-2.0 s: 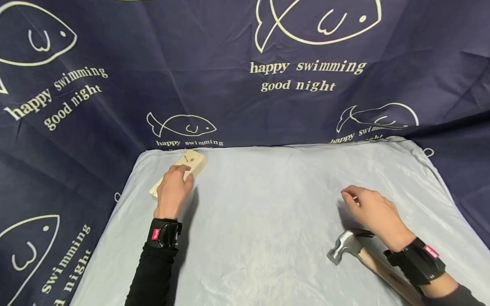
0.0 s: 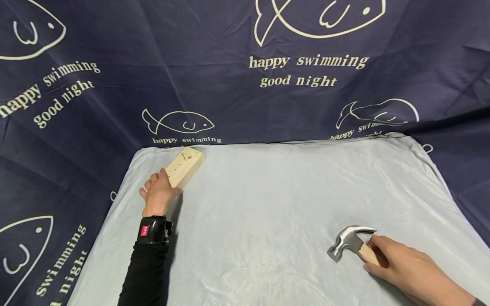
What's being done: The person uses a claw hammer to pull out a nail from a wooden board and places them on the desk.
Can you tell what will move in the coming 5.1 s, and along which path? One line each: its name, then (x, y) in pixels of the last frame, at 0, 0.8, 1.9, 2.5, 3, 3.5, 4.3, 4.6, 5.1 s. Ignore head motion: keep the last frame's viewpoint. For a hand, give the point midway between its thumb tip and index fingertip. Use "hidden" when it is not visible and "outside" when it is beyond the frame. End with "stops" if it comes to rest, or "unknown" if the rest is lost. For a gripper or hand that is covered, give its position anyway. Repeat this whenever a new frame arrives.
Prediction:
claw hammer with wooden handle: (371, 257) (372, 255) (359, 218) (345, 199) (339, 195) (333, 194) (322, 191) (318, 190) (312, 188)
light wooden board: (178, 171) (179, 172) (181, 171) (189, 170) (207, 171) (228, 169) (252, 184) (258, 189) (261, 193)
small metal nail: (184, 156) (184, 156) (184, 156) (184, 156) (212, 154) (234, 153) (261, 169) (270, 174) hidden
left hand: (167, 181) (168, 181) (170, 183) (178, 184) (196, 180) (217, 177) (241, 194) (250, 198) (255, 201)
right hand: (367, 264) (379, 269) (362, 226) (348, 205) (341, 198) (337, 198) (325, 194) (320, 193) (314, 192)

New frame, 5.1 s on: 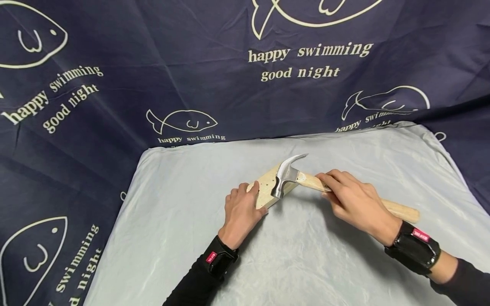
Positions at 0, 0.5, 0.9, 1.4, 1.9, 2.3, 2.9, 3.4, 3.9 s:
claw hammer with wooden handle: (317, 183) (310, 181) (307, 181) (304, 182) (306, 184) (308, 184) (306, 188) stops
light wooden board: (266, 189) (264, 192) (262, 194) (261, 194) (271, 197) stops
left hand: (260, 197) (260, 198) (260, 198) (257, 198) (268, 186) (278, 170) stops
right hand: (319, 186) (312, 183) (310, 184) (308, 185) (309, 186) (309, 186) (308, 189) (305, 190) (304, 190)

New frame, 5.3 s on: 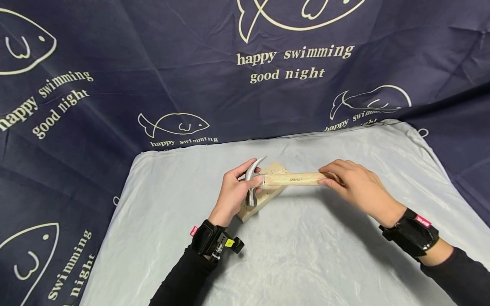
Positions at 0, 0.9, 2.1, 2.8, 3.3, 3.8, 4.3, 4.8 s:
claw hammer with wooden handle: (300, 179) (295, 164) (297, 159) (295, 164) (300, 166) stops
left hand: (256, 168) (245, 159) (246, 158) (249, 168) (255, 173) (256, 172) stops
right hand: (319, 179) (336, 171) (310, 166) (309, 163) (312, 163) (313, 159) stops

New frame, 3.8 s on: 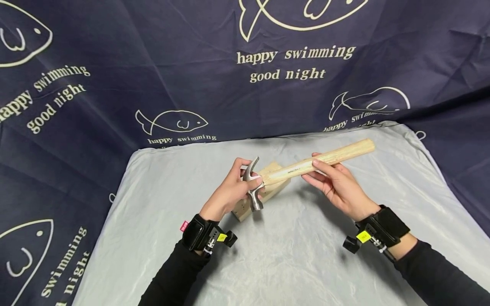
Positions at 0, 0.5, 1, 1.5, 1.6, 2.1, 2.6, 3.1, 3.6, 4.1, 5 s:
claw hammer with wooden handle: (302, 167) (301, 167) (303, 167) (305, 163) (305, 162) (311, 160) (321, 158) (319, 149) (315, 149) (304, 148) (280, 143)
left hand: (255, 173) (255, 172) (256, 171) (256, 166) (254, 164) (252, 167) (243, 184) (241, 208) stops
right hand: (313, 161) (309, 160) (311, 159) (312, 154) (312, 152) (319, 149) (329, 147) (326, 134) (313, 136) (296, 145) (271, 138)

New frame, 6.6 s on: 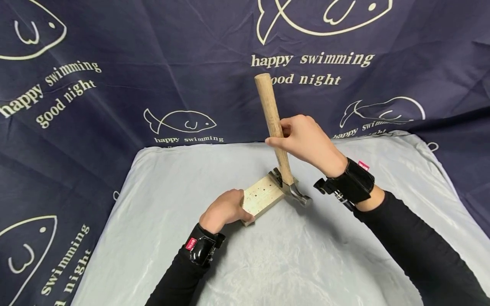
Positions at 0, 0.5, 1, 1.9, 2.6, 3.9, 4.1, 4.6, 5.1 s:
claw hammer with wooden handle: (279, 146) (287, 144) (291, 144) (292, 143) (297, 147) (293, 143) (298, 145) (331, 161) (326, 150)
light wooden board: (262, 196) (262, 193) (263, 194) (263, 192) (266, 195) (269, 192) stops
left hand: (245, 216) (246, 213) (245, 204) (245, 203) (246, 202) (261, 207) stops
right hand: (268, 142) (279, 147) (281, 146) (283, 143) (288, 146) (285, 141) (287, 143) (320, 158) (315, 146)

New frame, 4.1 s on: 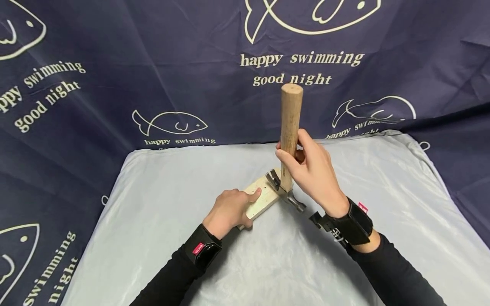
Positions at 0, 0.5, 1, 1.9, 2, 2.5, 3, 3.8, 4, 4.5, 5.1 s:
claw hammer with wooden handle: (289, 146) (322, 163) (316, 151) (309, 147) (309, 147) (310, 149) (310, 153) (307, 154) (307, 154) (310, 156) (314, 159)
small metal nail: hidden (278, 183) (274, 181) (265, 184) (266, 185) (268, 186) (261, 185) (247, 180) (238, 181) (218, 186) (209, 199)
left hand: (253, 210) (254, 208) (253, 209) (253, 209) (253, 209) (254, 199) (265, 188) (255, 182) (249, 182) (223, 187) (210, 202)
right hand: (277, 145) (311, 160) (305, 147) (296, 142) (297, 142) (297, 144) (298, 148) (294, 151) (295, 151) (296, 153) (301, 155)

